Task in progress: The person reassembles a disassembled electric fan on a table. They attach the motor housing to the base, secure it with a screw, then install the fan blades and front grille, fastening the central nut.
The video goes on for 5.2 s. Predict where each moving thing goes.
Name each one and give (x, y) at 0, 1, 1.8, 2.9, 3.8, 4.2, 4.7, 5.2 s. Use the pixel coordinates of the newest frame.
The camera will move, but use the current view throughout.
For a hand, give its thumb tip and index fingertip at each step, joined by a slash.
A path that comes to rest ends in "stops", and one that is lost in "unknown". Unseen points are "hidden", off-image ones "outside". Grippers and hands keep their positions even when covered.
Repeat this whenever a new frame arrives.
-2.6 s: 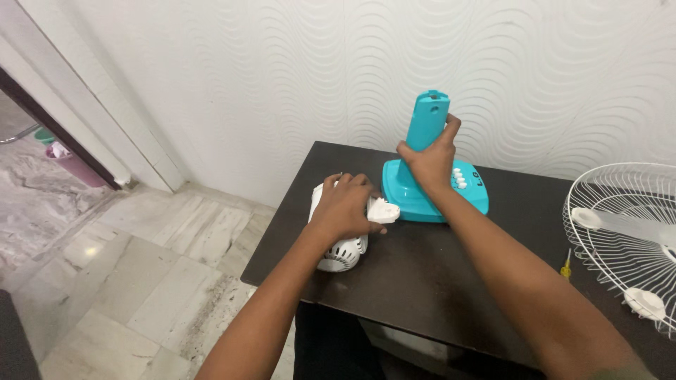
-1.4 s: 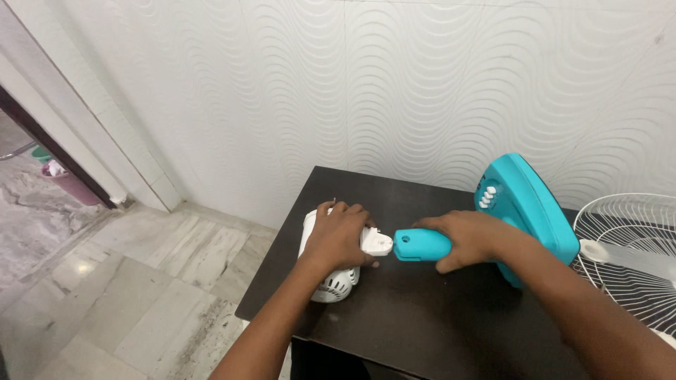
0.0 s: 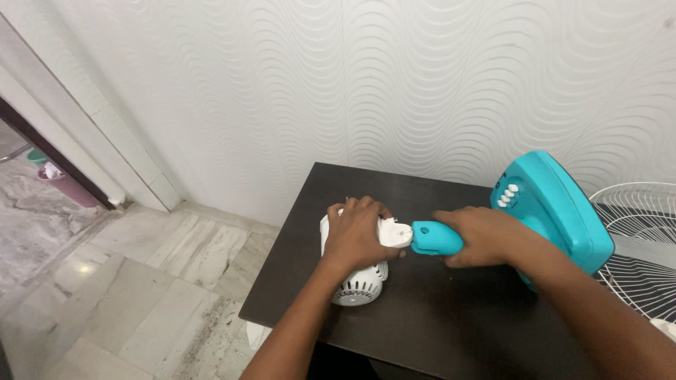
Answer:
teal fan base with stand: (523, 225) (528, 225) (538, 248) (525, 243) (523, 227) (520, 243) stops
left hand: (401, 259)/(387, 219) (404, 267)/(393, 227) (402, 264)/(390, 227) (403, 270)/(394, 235) (394, 269)/(392, 234) (398, 268)/(406, 225) (398, 271)/(404, 229) (398, 269)/(405, 233)
right hand: (452, 265)/(438, 223) (442, 266)/(435, 214) (416, 273)/(422, 238) (415, 277)/(421, 245) (459, 280)/(462, 243) (629, 293)/(613, 279) (607, 298)/(595, 284) (608, 297)/(609, 286)

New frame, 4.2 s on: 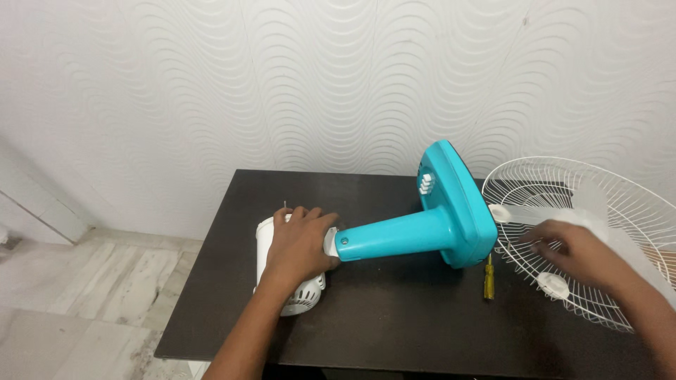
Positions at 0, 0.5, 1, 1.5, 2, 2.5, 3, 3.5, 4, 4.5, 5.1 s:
metal screw: hidden hidden hidden hidden hidden hidden (368, 230) (344, 237) (342, 243) (343, 241) (351, 249)
left hand: (335, 264)/(338, 221) (335, 267)/(336, 225) (335, 265)/(337, 229) (333, 269)/(335, 230) (336, 264)/(340, 230) (337, 266)/(337, 226) (339, 260)/(332, 234) (339, 265)/(332, 235) (339, 260)/(331, 233) (340, 264)/(334, 227) (348, 281)/(346, 218)
right hand: (531, 249)/(518, 240) (517, 256)/(508, 246) (518, 255)/(518, 246) (517, 260)/(513, 252) (535, 258)/(517, 241) (482, 222)/(482, 204) (371, 230)/(373, 226) (351, 238)/(349, 228) (364, 243)/(347, 240) (368, 254)/(352, 241) (546, 290)/(548, 274)

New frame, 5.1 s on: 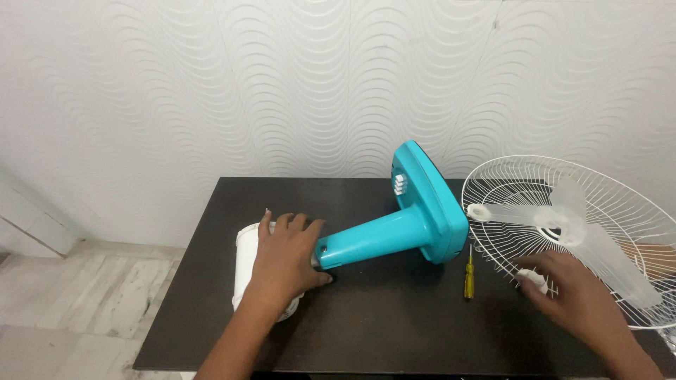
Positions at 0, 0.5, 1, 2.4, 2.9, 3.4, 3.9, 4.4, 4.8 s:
teal fan base with stand: (408, 224) (408, 224) (408, 224) (408, 224) (408, 224) (412, 222) (403, 219) (392, 194) (403, 194)
small metal nut: hidden hidden hidden (416, 289) (378, 289) (347, 278) (336, 271) (326, 255) (322, 245)
left hand: (326, 283)/(322, 221) (486, 300)/(485, 263) (475, 283)/(476, 266) (416, 288)/(406, 266) (320, 278)/(308, 238) (335, 275)/(329, 245) (330, 267)/(321, 242) (318, 244)/(311, 220) (321, 231)/(313, 216)
right hand: (520, 282)/(522, 267) (519, 283)/(525, 275) (518, 287)/(521, 278) (428, 300)/(420, 281) (380, 293)/(377, 283) (351, 277)/(348, 272) (339, 271)/(335, 269) (330, 265)/(331, 257) (324, 249)/(328, 239)

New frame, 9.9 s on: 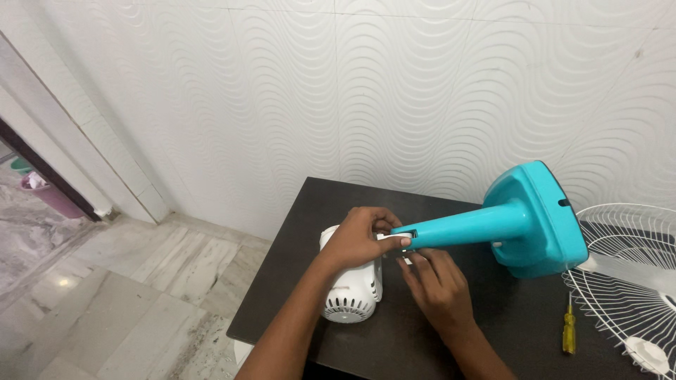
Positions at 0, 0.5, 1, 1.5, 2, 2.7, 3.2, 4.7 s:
left hand: (410, 244)/(401, 230) (408, 245)/(398, 230) (407, 245)/(398, 230) (408, 246)/(400, 229) (409, 247)/(399, 230) (410, 247)/(401, 230) (410, 247)/(400, 230) (414, 257)/(406, 236)
right hand: (403, 264)/(411, 253) (403, 268)/(410, 255) (402, 266)/(412, 254) (403, 265)/(412, 253) (404, 267)/(410, 255) (405, 266)/(413, 257) (404, 267)/(411, 255) (416, 284)/(421, 261)

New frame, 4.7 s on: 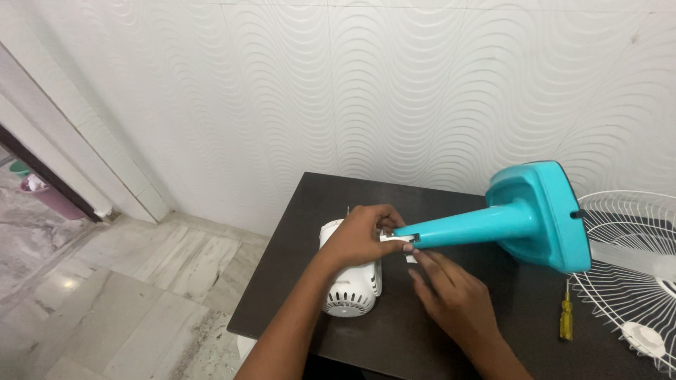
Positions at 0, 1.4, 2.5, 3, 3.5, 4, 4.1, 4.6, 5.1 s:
teal fan base with stand: (509, 220) (514, 247) stops
yellow-handled screwdriver: (566, 313) (513, 278) (418, 219) (416, 220) (415, 218) (417, 237) (417, 231) stops
left hand: (413, 252)/(404, 230) (415, 281)/(405, 244) (420, 236)/(414, 230) (421, 234)/(415, 226) (414, 231)/(412, 216) (426, 230)/(424, 209) (425, 225)/(425, 193) (433, 237)/(432, 184) (438, 237)/(431, 174)
right hand: (415, 278)/(419, 255) (501, 286)/(517, 280) (415, 212)/(418, 207) (413, 216)/(417, 211) (403, 219)/(412, 205) (410, 214)/(428, 208) (412, 217)/(425, 209) (411, 224)/(435, 214) (412, 218)/(434, 214)

